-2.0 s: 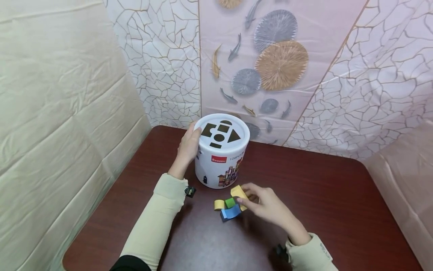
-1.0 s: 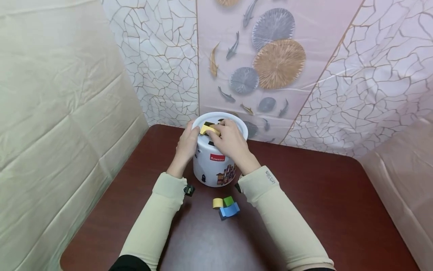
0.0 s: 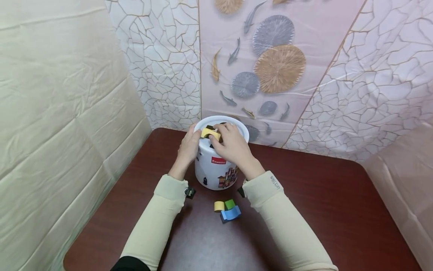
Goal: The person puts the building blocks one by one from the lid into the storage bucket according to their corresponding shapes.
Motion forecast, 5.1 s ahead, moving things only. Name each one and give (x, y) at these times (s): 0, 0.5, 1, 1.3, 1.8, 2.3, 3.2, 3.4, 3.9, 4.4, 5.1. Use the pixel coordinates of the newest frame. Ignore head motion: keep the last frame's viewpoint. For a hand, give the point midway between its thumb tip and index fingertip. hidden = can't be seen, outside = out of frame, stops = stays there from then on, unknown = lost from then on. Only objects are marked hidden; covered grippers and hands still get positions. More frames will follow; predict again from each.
yellow arch block: (211, 133) (210, 134) (210, 134) (211, 129) (203, 141) (226, 123) (211, 133) (209, 133) (205, 135) (204, 134) hidden
right hand: (216, 132) (223, 134) (218, 136) (219, 132) (212, 141) (233, 126) (215, 124) (214, 126) (213, 136) (212, 138) (229, 188)

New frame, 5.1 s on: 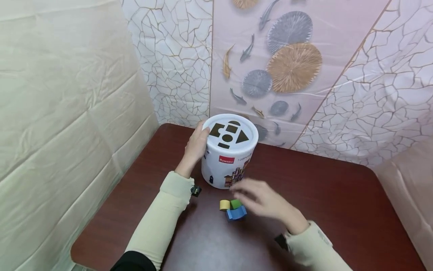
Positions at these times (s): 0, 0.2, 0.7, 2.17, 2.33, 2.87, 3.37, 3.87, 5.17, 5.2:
blue arch block: (237, 214) (236, 213) (237, 215) (216, 131) (216, 130) hidden hidden hidden hidden hidden
green cube block: (235, 204) (235, 204) (235, 204) (235, 204) (235, 204) (235, 204) (235, 204) (231, 204) (219, 126) (219, 126)
yellow cylinder block: (225, 205) (225, 205) (225, 205) (225, 205) (225, 205) (225, 205) (225, 205) (221, 205) (217, 136) (217, 136)
right hand: (238, 188) (241, 207) (242, 217) (216, 131) (217, 130) (222, 127) (237, 204) (228, 205) (217, 127) (217, 128)

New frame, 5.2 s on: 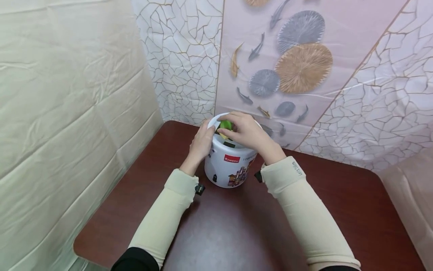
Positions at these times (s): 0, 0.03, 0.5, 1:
green cube block: (226, 125) (226, 125) (240, 131) (245, 132)
right hand: (223, 126) (224, 127) (234, 134) (237, 130)

